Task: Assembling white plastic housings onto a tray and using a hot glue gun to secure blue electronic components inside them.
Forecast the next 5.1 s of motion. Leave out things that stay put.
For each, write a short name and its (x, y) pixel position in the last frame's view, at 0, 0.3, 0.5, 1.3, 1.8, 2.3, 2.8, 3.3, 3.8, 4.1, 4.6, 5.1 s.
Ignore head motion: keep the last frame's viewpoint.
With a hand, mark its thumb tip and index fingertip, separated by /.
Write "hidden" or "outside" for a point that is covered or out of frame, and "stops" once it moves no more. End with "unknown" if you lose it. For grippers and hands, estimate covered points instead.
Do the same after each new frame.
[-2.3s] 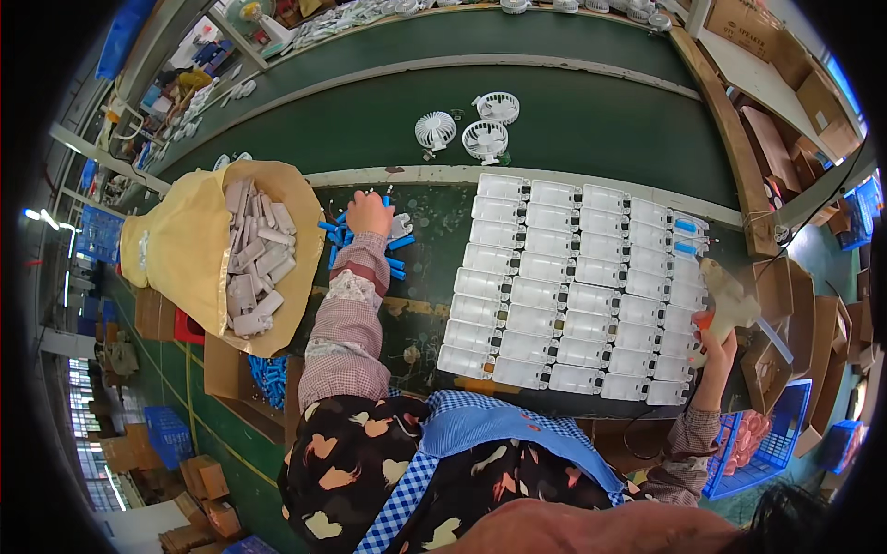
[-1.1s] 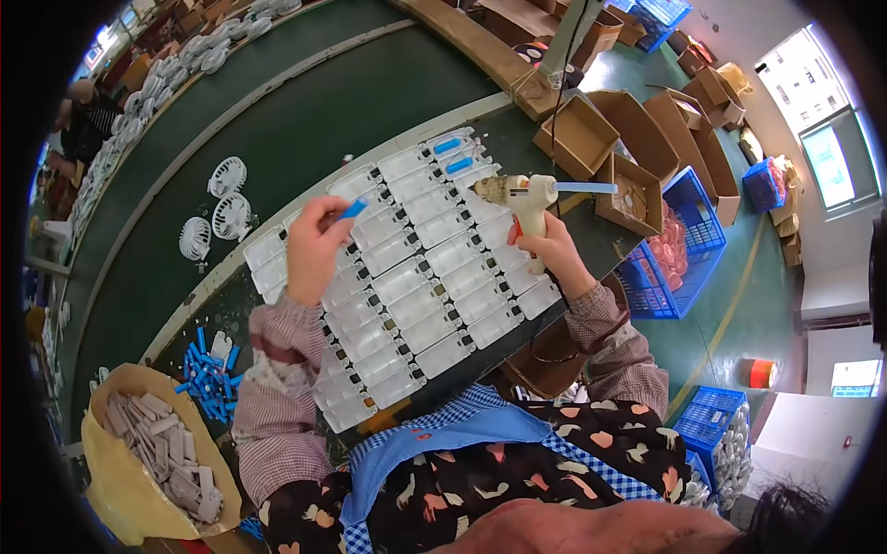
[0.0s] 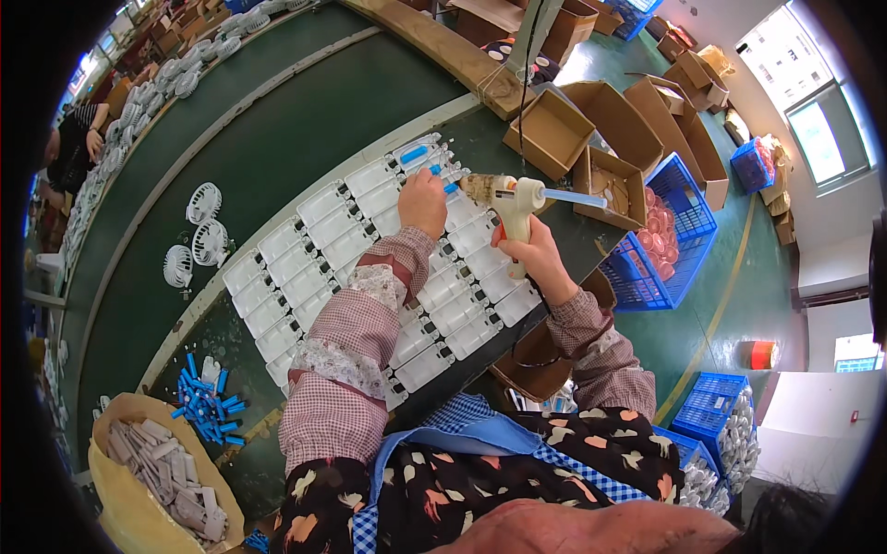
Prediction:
cream hot glue gun: (514, 198) (512, 197) (515, 202) (527, 199) (521, 200) (529, 203) (534, 217) (533, 224) (519, 227) (512, 229) (524, 223) (526, 231)
blue cylindrical battery: hidden hidden hidden hidden hidden (160, 368) (181, 331) (268, 284) (319, 269) (346, 261) (439, 213) (450, 201)
left hand: (440, 195)/(437, 191) (438, 194)/(438, 192) (438, 194)/(437, 189) (373, 241)/(371, 231) (193, 363)/(193, 362) (169, 369)/(157, 363) (180, 333)/(174, 316) (263, 277)/(268, 265) (305, 272)/(318, 258) (349, 267)/(346, 255) (439, 222)/(429, 212) (450, 208)/(440, 201)
right hand: (504, 245)/(500, 228) (502, 244)/(502, 230) (504, 250)/(504, 236) (519, 245)/(513, 229) (519, 245)/(511, 224) (517, 248)/(511, 227) (523, 265)/(514, 242) (522, 271)/(514, 251) (513, 278)/(506, 257) (507, 280)/(501, 257) (513, 272)/(514, 258) (516, 280)/(511, 260)

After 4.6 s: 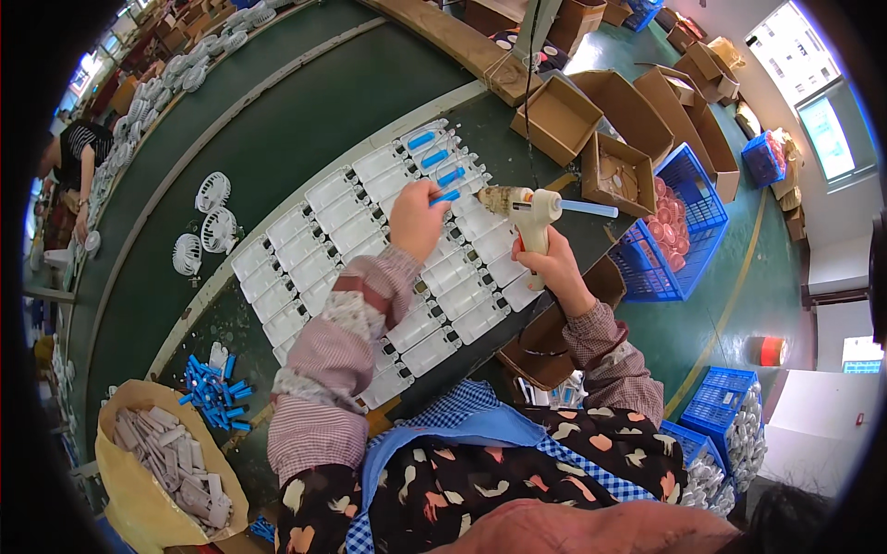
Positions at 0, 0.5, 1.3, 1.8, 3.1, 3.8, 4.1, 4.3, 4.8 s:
cream hot glue gun: (529, 208) (532, 215) (530, 215) (538, 218) (540, 215) (553, 210) (547, 210) (545, 203) (553, 207)
blue cylindrical battery: (445, 198) (456, 187) (458, 190) (466, 193) stops
left hand: (445, 207)/(435, 198) (456, 194)/(446, 187) (458, 197)/(449, 190) (463, 200)/(455, 192) (463, 199)/(457, 188) (207, 333)/(206, 330) (193, 356)/(190, 356) (199, 357)/(195, 359) (169, 338)/(163, 336)
right hand: (520, 256)/(520, 243) (522, 265)/(517, 245) (519, 263)/(516, 244) (525, 265)/(521, 246) (526, 260)/(526, 244) (541, 251)/(537, 226) stops

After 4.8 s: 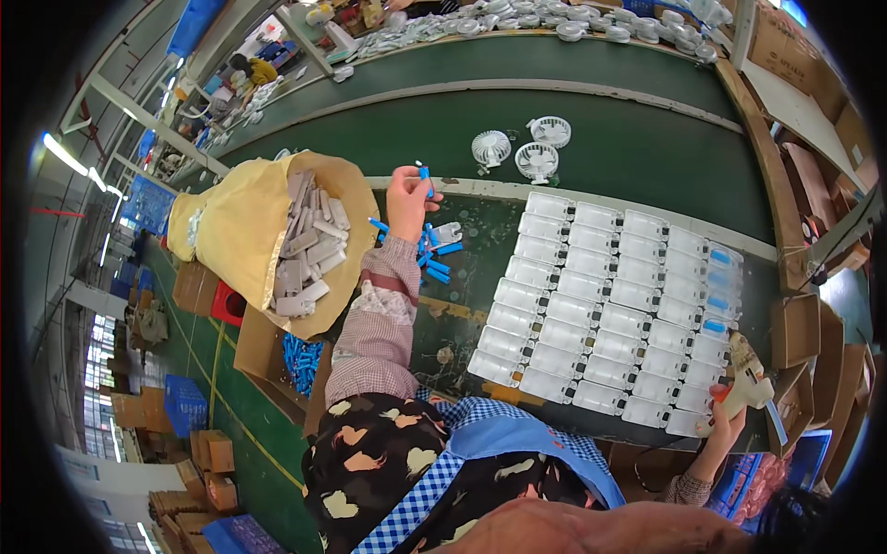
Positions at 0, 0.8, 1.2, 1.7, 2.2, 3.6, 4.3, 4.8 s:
cream hot glue gun: (748, 385) (740, 405) (728, 405) (729, 400) (728, 410) (724, 398) (739, 406) (741, 404)
blue cylindrical battery: (425, 181) (550, 209) (646, 276) (698, 327) (707, 344) stops
left hand: (424, 181)/(420, 175) (536, 220)/(536, 207) (629, 275)/(630, 270) (686, 329)/(684, 321) (699, 346)/(699, 337) (653, 309)/(654, 299) (374, 218)/(373, 216) (413, 239)/(414, 224)
right hand: (718, 402)/(729, 382) (706, 428)/(716, 410) (695, 431)/(704, 411) (696, 423)/(704, 413) (693, 432)/(704, 418) (690, 424)/(696, 411) (708, 424)/(721, 404) (710, 421)/(723, 400)

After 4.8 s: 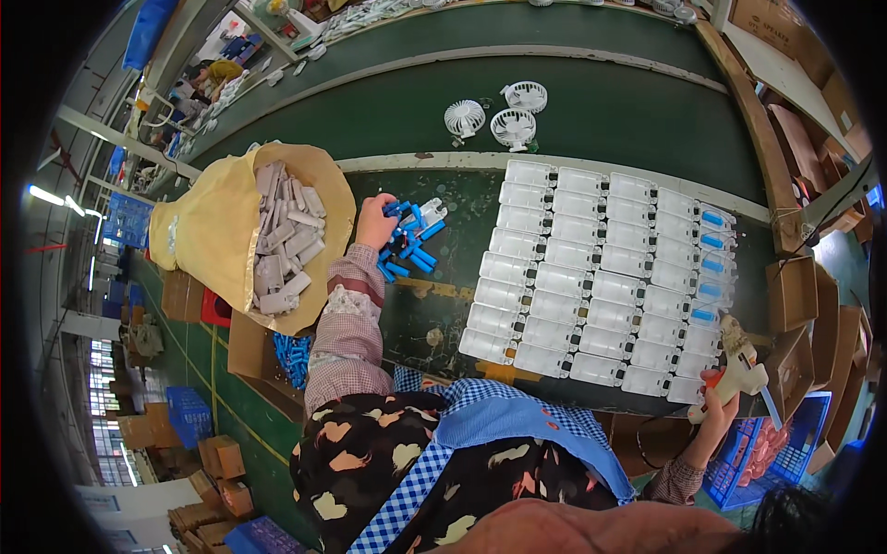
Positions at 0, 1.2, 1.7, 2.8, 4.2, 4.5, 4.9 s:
cream hot glue gun: (741, 371) (742, 368) (742, 374) (734, 370) (720, 402) stops
blue cylindrical battery: (392, 209) (379, 176) (371, 177) (390, 177) (701, 331) stops
left hand: (393, 218)/(393, 203) (384, 180)/(377, 169) (373, 181)/(371, 171) (386, 179)/(387, 168) (691, 335)/(691, 324) stops
right hand: (711, 390)/(723, 368) (713, 388)/(724, 366) (711, 392)/(723, 370) (704, 392)/(711, 380) (685, 424)/(694, 410) stops

